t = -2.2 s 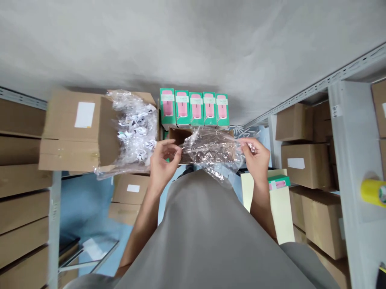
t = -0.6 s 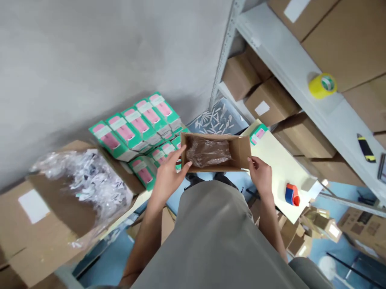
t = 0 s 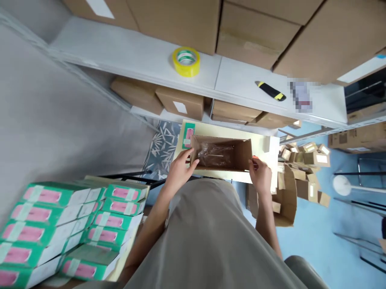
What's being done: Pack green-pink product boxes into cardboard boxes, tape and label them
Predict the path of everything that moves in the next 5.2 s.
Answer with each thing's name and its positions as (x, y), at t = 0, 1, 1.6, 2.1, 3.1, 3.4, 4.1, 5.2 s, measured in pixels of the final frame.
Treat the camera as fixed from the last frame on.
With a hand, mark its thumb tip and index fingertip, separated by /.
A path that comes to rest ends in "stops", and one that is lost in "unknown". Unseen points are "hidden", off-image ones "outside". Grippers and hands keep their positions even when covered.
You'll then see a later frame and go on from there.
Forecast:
narrow brown cardboard box: (221, 154) (230, 148) (230, 148) (230, 149) (135, 202) (72, 257) (78, 243) (29, 284)
clear plastic wrap piece: (215, 155) (227, 149) hidden hidden hidden hidden hidden hidden
green-pink product box: (189, 135) (188, 127) (234, 149) (229, 151) (137, 206) (83, 259) (85, 250) (92, 239)
left hand: (197, 159)/(196, 149) (194, 140)/(189, 136) (214, 150)/(223, 141) (214, 150)/(221, 135) (96, 246)/(101, 243) outside outside outside
right hand: (250, 159)/(248, 163) (258, 154)/(256, 154) (244, 158)/(245, 141) (243, 157)/(245, 145) (169, 177)/(179, 175) (95, 218)/(114, 208) (64, 236)/(92, 216) (35, 254)/(49, 219)

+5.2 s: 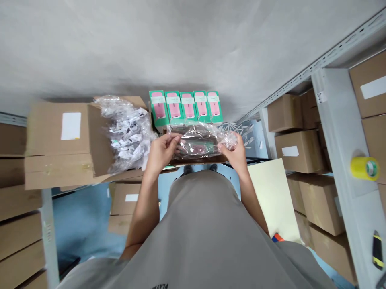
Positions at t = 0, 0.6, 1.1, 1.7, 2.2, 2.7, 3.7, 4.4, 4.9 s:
narrow brown cardboard box: (200, 148) (195, 147) (195, 154) (209, 157) (209, 156) (225, 176) (301, 226) (300, 220) (304, 222)
green-pink product box: (198, 148) (198, 148) (196, 150) (205, 155) (205, 155) (220, 172) (299, 223) (307, 227) (307, 227)
clear plastic wrap piece: (201, 140) (203, 150) (197, 146) (209, 152) (209, 150) (228, 171) (314, 230) (323, 232) (323, 232)
left hand: (182, 136)/(181, 137) (156, 147)/(154, 138) (165, 163)/(167, 152) (173, 169)/(175, 161) (121, 160)/(125, 148) (193, 161)/(200, 150) (281, 203)/(291, 197) (276, 199)/(281, 200) (280, 214)/(277, 208)
right hand: (218, 143)/(228, 131) (214, 155)/(218, 139) (231, 156)/(229, 162) (239, 166)/(239, 174) (236, 162)/(238, 171) (251, 191)/(248, 199) (307, 238)/(306, 235) (312, 224)/(307, 224) (324, 228)/(310, 223)

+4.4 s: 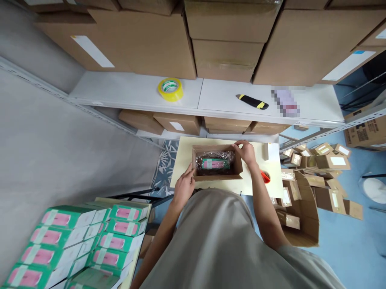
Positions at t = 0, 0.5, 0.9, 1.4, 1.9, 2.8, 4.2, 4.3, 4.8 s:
orange and blue tape dispenser: (265, 177) (265, 177) (265, 177) (265, 177) (265, 177) (243, 159) (214, 164) (217, 162) (218, 159)
left hand: (191, 178)/(198, 169) (208, 178)/(208, 173) (208, 178)/(208, 176) (203, 164)/(199, 156) (200, 165)/(201, 159) (202, 166)/(203, 160) (199, 160)/(201, 161) (194, 158)/(195, 159) (184, 157)/(185, 158)
right hand: (232, 144)/(234, 146) (230, 140)/(233, 144) (229, 136)/(232, 142) (232, 158)/(228, 157) (235, 166)/(234, 165) (245, 163)/(245, 165) (213, 167)/(222, 168) (215, 166)/(225, 167) (214, 163)/(226, 164)

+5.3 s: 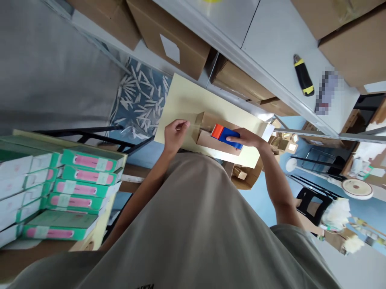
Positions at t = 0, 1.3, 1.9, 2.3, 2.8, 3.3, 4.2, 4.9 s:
narrow brown cardboard box: (218, 133) (222, 136) (217, 135) (216, 135) (217, 134) (221, 119) (214, 122) (214, 122)
orange and blue tape dispenser: (227, 136) (238, 141) (245, 144) (244, 144) (247, 148) (247, 148) (244, 145) (229, 165)
left hand: (188, 122)/(187, 124) (210, 117)/(207, 112) (211, 117)/(204, 110) (211, 118)/(200, 109) (209, 136)/(199, 125) (198, 129)/(196, 120) (211, 151)/(206, 146) (220, 166)/(223, 159)
right hand: (224, 140)/(231, 141) (236, 146)/(244, 147) (240, 147)/(247, 146) (241, 146)/(242, 146) (232, 139)/(236, 136) (237, 140)/(233, 135) (238, 148)/(240, 147) (227, 169)/(226, 164)

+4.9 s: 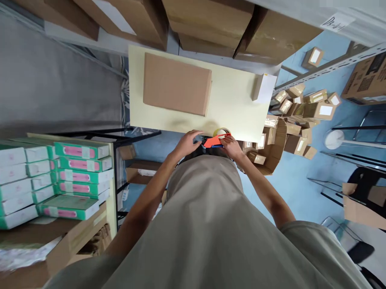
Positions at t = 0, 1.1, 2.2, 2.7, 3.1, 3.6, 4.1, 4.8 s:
narrow brown cardboard box: (177, 84) (177, 84) (176, 75) (178, 70) (178, 70) (165, 79) (172, 72) (166, 69)
orange and blue tape dispenser: (217, 140) (230, 135) (221, 124) (243, 107) (223, 75) (194, 103) (189, 109) (207, 95)
left hand: (201, 142)/(205, 133) (185, 126)/(184, 127) (188, 91)/(170, 85) (185, 90)/(164, 82) (184, 91)/(165, 81) (155, 86)/(141, 67) (197, 78)/(181, 49) (192, 96)/(182, 64)
right hand: (218, 146)/(217, 141) (227, 140)/(232, 139) (225, 129)/(222, 128) (241, 115)/(241, 112) (222, 77)/(222, 81) (198, 108)/(190, 108) (190, 121)/(185, 116) (211, 100)/(206, 99)

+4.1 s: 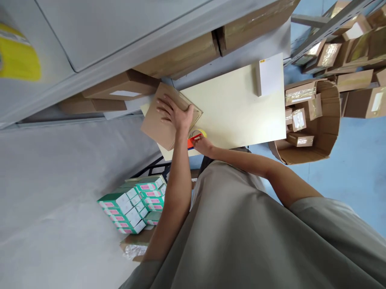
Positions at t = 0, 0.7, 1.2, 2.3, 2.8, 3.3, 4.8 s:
narrow brown cardboard box: (169, 117) (164, 120) (167, 126) (167, 127) (167, 131) (164, 130) (155, 141)
orange and blue tape dispenser: (195, 140) (206, 116) (207, 136) (205, 105) (211, 105) (212, 101) (33, 3)
left hand: (192, 106)/(168, 91) (193, 125)/(175, 104) (191, 144)/(185, 126) (188, 146)/(184, 125) (188, 149)/(187, 129) (189, 149)/(189, 130) (155, 113)/(143, 93)
right hand: (201, 147)/(196, 142) (213, 118)/(209, 116) (214, 136)/(209, 138) (204, 115)/(209, 113) (211, 113)/(215, 108) (217, 108)/(214, 99) (45, 19)/outside

